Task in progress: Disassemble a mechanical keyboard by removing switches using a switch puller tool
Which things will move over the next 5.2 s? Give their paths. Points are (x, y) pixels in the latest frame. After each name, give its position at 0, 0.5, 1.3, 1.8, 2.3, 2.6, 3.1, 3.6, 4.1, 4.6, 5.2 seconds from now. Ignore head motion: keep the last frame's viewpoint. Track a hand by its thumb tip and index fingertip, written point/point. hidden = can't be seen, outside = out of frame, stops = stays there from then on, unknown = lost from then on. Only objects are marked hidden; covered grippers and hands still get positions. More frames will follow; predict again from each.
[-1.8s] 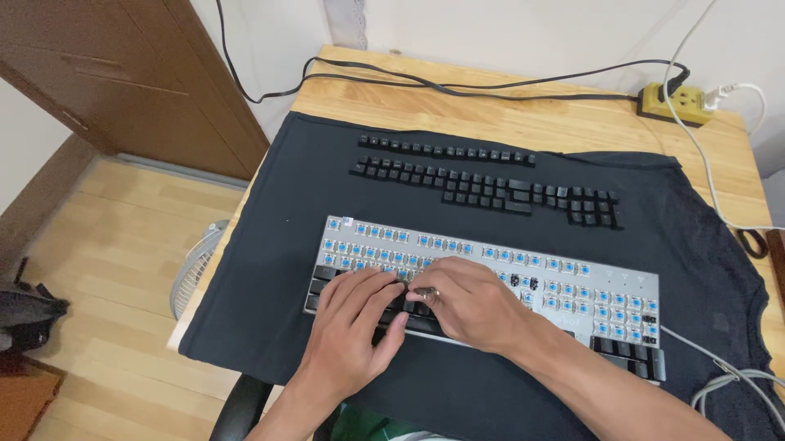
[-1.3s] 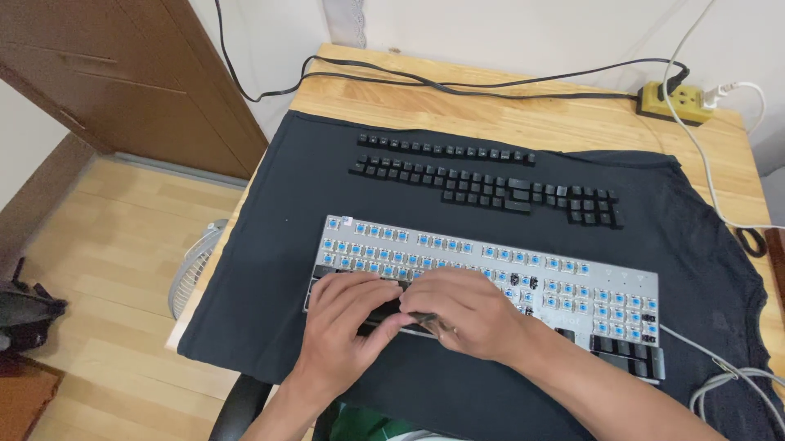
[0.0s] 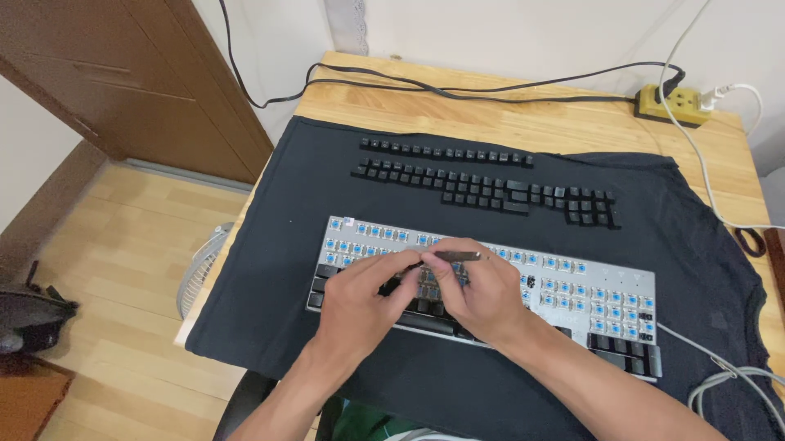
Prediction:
wire keycap and switch puller: (454, 256) (445, 251) (443, 254) (440, 256) (446, 249) (433, 259) (404, 277) (387, 298) (398, 281) (404, 285) (414, 283)
black keycap: (415, 265) (415, 198) (433, 193) stops
left hand: (417, 275)/(424, 257) (416, 206)/(415, 188) (424, 200)/(425, 183) (426, 199)/(429, 187) (411, 203)/(413, 195) (385, 281)/(386, 268) (397, 311)/(382, 281) (392, 310)/(380, 280) (393, 307)/(384, 279) (393, 309)/(385, 280) (400, 295)/(389, 287)
right hand: (428, 255)/(426, 251) (429, 253)/(427, 249) (427, 255)/(427, 250) (425, 259)/(426, 253) (434, 258)/(427, 251) (419, 266)/(415, 263) (395, 291)/(395, 284) (388, 298)/(383, 286) (390, 290)/(399, 286) (392, 291)/(395, 284) (396, 291)/(393, 277)

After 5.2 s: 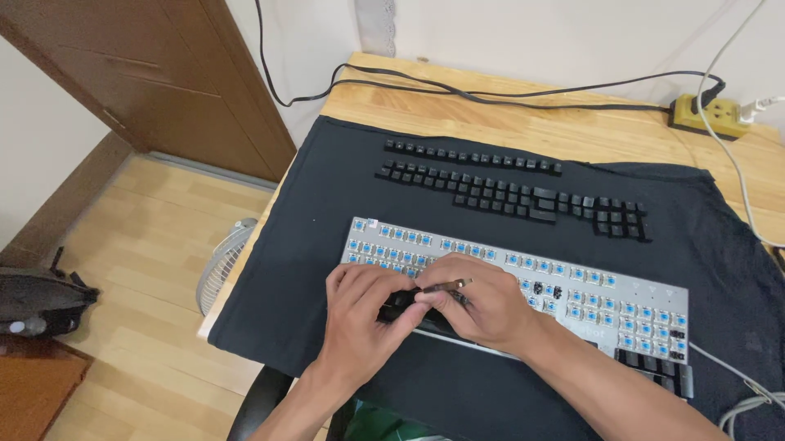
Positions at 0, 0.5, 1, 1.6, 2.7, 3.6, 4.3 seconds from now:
wire keycap and switch puller: (442, 288) (450, 266) (456, 258) (453, 265) (452, 238) (416, 268) (420, 283)
black keycap: hidden (417, 287) (402, 214) (447, 199) stops
left hand: (426, 300)/(414, 290) (422, 292)/(417, 285) (412, 216)/(404, 204) (438, 207)/(442, 192) (412, 299)/(407, 261) (398, 315)/(389, 274) (398, 314)/(389, 277)
right hand: (423, 295)/(420, 281) (430, 277)/(434, 266) (436, 264)/(440, 250) (434, 267)/(442, 265) (434, 245)/(427, 242) (397, 280)/(408, 283) (395, 295)/(398, 284)

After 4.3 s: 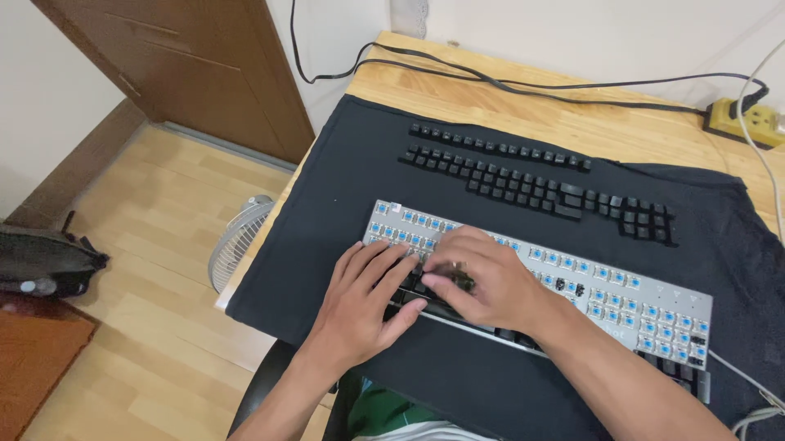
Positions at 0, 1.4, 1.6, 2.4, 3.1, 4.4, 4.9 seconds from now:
wire keycap and switch puller: (449, 271) (467, 268) (470, 257) (469, 251) (473, 249) (465, 248) (464, 254)
black keycap: hidden hidden (419, 261) (426, 257) (421, 255) (440, 201) (456, 184)
left hand: (422, 300)/(416, 262) (446, 286)/(438, 263) (438, 270)/(432, 247) (441, 266)/(445, 244) (418, 269)/(420, 242) (441, 210)/(451, 198) (449, 190)/(460, 183)
right hand: (423, 280)/(426, 270) (438, 264)/(433, 265) (443, 256)/(439, 256) (441, 249)/(438, 251) (442, 252)/(441, 254) (442, 248)/(440, 249) (440, 255)/(436, 254)

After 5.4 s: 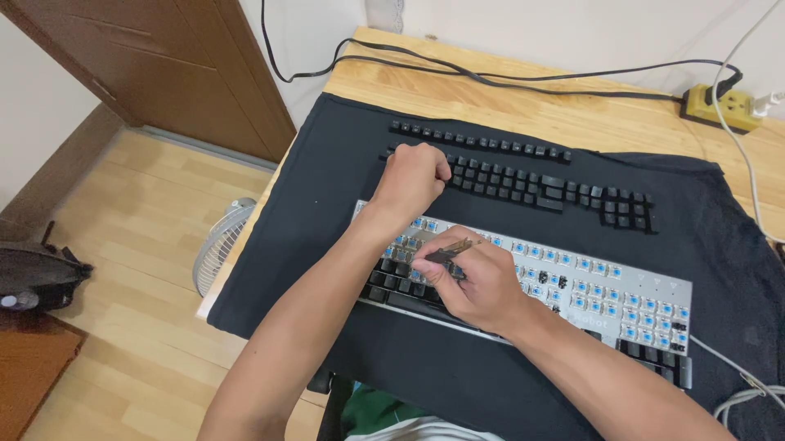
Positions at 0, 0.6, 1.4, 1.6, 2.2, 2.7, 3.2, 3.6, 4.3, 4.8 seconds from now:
wire keycap and switch puller: (443, 254) (440, 257) (443, 221) (423, 216) (422, 236) (413, 254) (402, 268) (401, 273) (410, 274) (420, 253)
left hand: (435, 182)/(445, 175) (436, 178)/(451, 172) (393, 267)/(394, 247) (402, 287)/(405, 260) (386, 282)/(391, 262) (380, 280)/(385, 260) (379, 278)/(386, 259) (378, 280)/(384, 260) (396, 286)/(386, 276) (398, 278)/(387, 266)
right hand: (421, 256)/(415, 255) (416, 258)/(413, 256) (420, 229)/(413, 221) (406, 226)/(402, 217) (411, 240)/(406, 238) (394, 262)/(395, 263) (391, 273)/(390, 268) (391, 272)/(395, 271) (392, 283)/(390, 278) (404, 263)/(400, 257)

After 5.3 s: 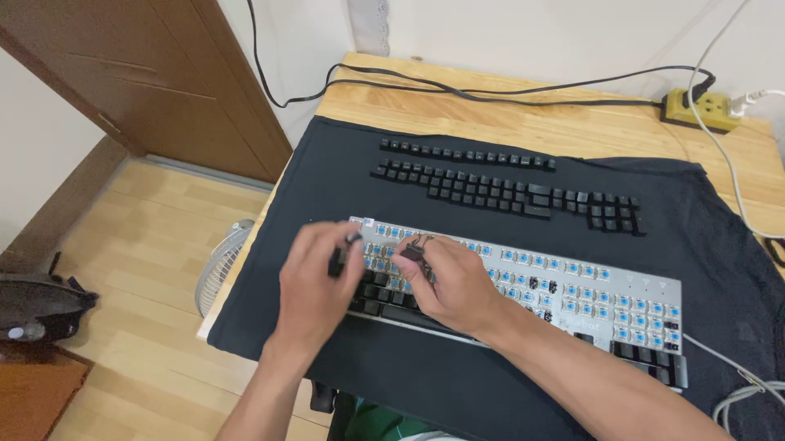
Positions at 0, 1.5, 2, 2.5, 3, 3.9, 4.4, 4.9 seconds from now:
wire keycap and switch puller: (413, 252) (415, 252) (403, 249) (395, 256) (373, 277) (374, 276) (390, 262) (395, 250)
black keycap: (353, 239) (421, 190) stops
left hand: (354, 245)/(359, 228) (400, 207)/(402, 200) (392, 315)/(378, 267) (388, 323)/(362, 264) (390, 328)/(354, 267) (391, 325)/(362, 265) (381, 287)/(373, 268) (388, 282)/(377, 262)
right hand: (397, 257)/(410, 269) (396, 258)/(415, 271) (392, 255)/(387, 248) (378, 265)/(394, 277) (353, 293)/(352, 270) (369, 277)/(370, 279) (382, 271)/(377, 271) (380, 258)/(382, 258)

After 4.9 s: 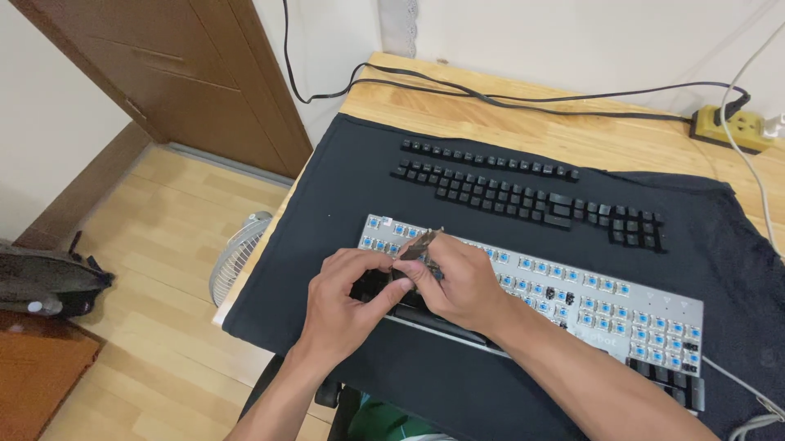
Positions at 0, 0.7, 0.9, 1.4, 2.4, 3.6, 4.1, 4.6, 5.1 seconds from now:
wire keycap and switch puller: (415, 250) (433, 220) (425, 244) (413, 262) (396, 242) (384, 259) (380, 267) (374, 267) (389, 253)
black keycap: (395, 272) (383, 215) (406, 178) (428, 191) stops
left hand: (405, 281)/(396, 260) (384, 218)/(389, 203) (410, 183)/(403, 170) (421, 199)/(424, 188) (375, 267)/(381, 250) (348, 266)/(368, 253) (348, 269)/(366, 259) (348, 270)/(366, 261) (374, 283)/(371, 251)
right hand: (400, 257)/(401, 257) (422, 229)/(421, 229) (408, 254)/(414, 250) (403, 270)/(410, 267) (380, 245)/(374, 238) (361, 268)/(380, 275) (367, 279)/(364, 267) (367, 273)/(378, 276) (372, 259)/(373, 261)

